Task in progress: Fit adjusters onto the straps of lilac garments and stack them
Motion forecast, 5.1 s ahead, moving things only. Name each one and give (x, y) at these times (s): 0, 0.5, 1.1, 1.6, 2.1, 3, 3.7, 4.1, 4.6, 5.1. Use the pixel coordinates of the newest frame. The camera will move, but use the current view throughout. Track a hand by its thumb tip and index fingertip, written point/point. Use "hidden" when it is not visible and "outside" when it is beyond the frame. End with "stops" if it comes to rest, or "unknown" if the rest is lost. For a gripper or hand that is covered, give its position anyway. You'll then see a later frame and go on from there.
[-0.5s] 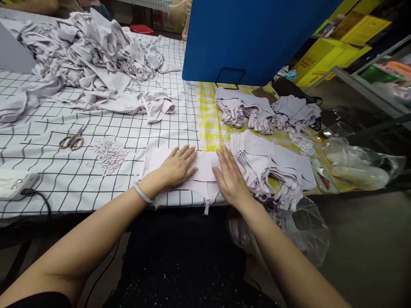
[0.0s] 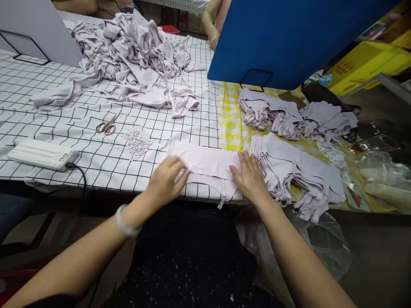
lilac strappy garment: (205, 168) (204, 170) (199, 173) (197, 171) (198, 162) (198, 164) (201, 162) stops
left hand: (189, 174)/(189, 173) (175, 210)/(172, 214) (168, 230)/(178, 250) (174, 209)/(180, 214) (177, 200)/(181, 201) (189, 179)/(189, 183) (186, 166)/(189, 170) stops
right hand: (230, 166)/(237, 151) (166, 176)/(160, 161) (174, 219)/(162, 213) (173, 203)/(166, 204) (189, 156)/(187, 161) (190, 183)/(192, 197) (194, 171)/(191, 175) stops

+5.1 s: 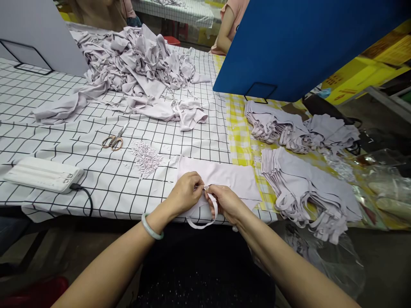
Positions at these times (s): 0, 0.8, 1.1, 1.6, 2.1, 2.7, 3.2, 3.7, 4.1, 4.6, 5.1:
lilac strappy garment: (218, 181) (219, 187) (216, 185) (247, 187) (406, 217) (319, 175) (316, 181) (326, 185) stops
lilac strappy garment: (187, 113) (187, 113) (187, 113) (187, 113) (187, 113) (187, 113) (187, 113) (187, 113) (179, 110) (263, 173) (217, 179)
left hand: (200, 185)/(203, 190) (188, 191)/(195, 183) (185, 163)/(186, 157) (197, 159)/(195, 157) (363, 165)/(331, 161) (292, 145)/(294, 140) (307, 169)/(305, 156) (246, 165)/(243, 148) (194, 149)/(187, 138) (209, 147)/(210, 150) (203, 200)/(203, 186)
right hand: (206, 191)/(206, 196) (224, 229)/(215, 223) (251, 173)/(254, 172) (307, 193)/(298, 183) outside (367, 183)/(368, 179) (333, 178)/(330, 170) (269, 146)/(264, 135) (185, 114)/(184, 117) (292, 94)/(291, 96) (249, 210)/(246, 208)

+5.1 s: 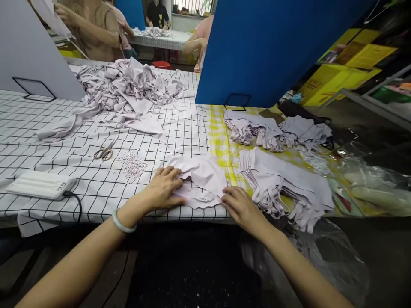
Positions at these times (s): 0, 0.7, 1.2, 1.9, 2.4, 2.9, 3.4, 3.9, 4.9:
lilac strappy garment: (198, 181) (175, 215) (200, 182) (192, 188) (184, 196) (200, 191) (199, 190) stops
left hand: (183, 199)/(183, 187) (174, 198)/(170, 202) (175, 178)/(173, 168) (153, 177)/(154, 184) (154, 183)/(152, 178) (159, 174)/(167, 167) (179, 201)/(178, 181) (222, 206)/(231, 206) (236, 230)/(239, 205)
right hand: (224, 205)/(222, 204) (205, 234)/(201, 224) (226, 179)/(227, 171) (235, 187)/(228, 183) (210, 187)/(217, 188) (223, 168)/(225, 164) (194, 138)/(191, 137) (223, 223)/(219, 220) (233, 227)/(234, 212)

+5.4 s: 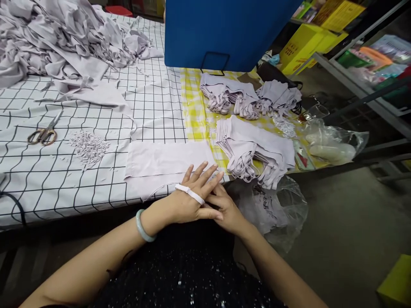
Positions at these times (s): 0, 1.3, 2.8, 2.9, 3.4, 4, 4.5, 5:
lilac strappy garment: (170, 164) (168, 165) (167, 164) (166, 163) (166, 162) (169, 163) (175, 165) (170, 173)
left hand: (219, 218)/(223, 174) (202, 174)/(202, 175) (188, 165)/(189, 168) (188, 166)/(189, 168) (189, 166)/(189, 169) (188, 166)/(195, 165) (190, 162)/(196, 151) (130, 200)/(146, 198)
right hand: (203, 205)/(197, 202) (199, 179)/(198, 188) (191, 164)/(191, 171) (190, 163)/(191, 170) (191, 163)/(191, 169) (197, 172)/(197, 178) (212, 201)/(214, 195) (134, 214)/(136, 214)

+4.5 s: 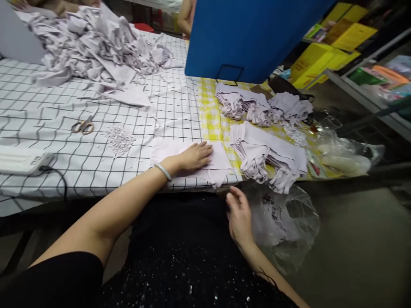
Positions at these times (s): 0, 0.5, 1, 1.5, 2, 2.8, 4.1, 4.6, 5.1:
lilac strappy garment: (191, 161) (175, 171) (164, 171) (135, 154) (134, 161) (170, 148) (168, 140) (165, 140) (171, 151)
left hand: (206, 158)/(211, 150) (152, 186)/(166, 185) (167, 196)/(173, 194) (153, 177)/(159, 175) (156, 182)/(156, 184) (171, 168)/(175, 168) (172, 161)/(172, 164) (171, 161)/(172, 165) (166, 180)/(171, 160)
right hand: (226, 196)/(226, 191) (154, 199)/(154, 201) (177, 212)/(172, 203) (157, 159)/(155, 165) (153, 182)/(158, 193) (177, 171)/(179, 181) (177, 162)/(174, 165) (174, 164)/(172, 168) (176, 199)/(172, 205)

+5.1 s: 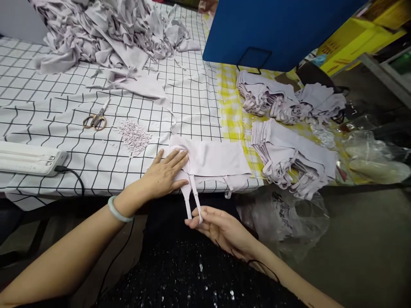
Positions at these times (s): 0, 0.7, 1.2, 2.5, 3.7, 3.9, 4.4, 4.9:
lilac strappy garment: (209, 163) (223, 157) (260, 147) (342, 138) (345, 113) stops
lilac strappy garment: (141, 84) (141, 84) (141, 84) (141, 84) (141, 84) (137, 89) (236, 141) (225, 167)
left hand: (185, 181)/(190, 160) (175, 145)/(170, 139) (176, 145)/(173, 143) (283, 115)/(289, 107) (192, 150)/(193, 142) (163, 127)/(159, 113) (203, 97)/(201, 100) (213, 160)/(214, 151)
right hand: (202, 207)/(195, 211) (242, 147)/(245, 150) (249, 143)/(250, 142) (344, 145)/(347, 136) (166, 115)/(164, 100) (154, 95)/(151, 92) (281, 78)/(276, 80) (250, 163)/(250, 158)

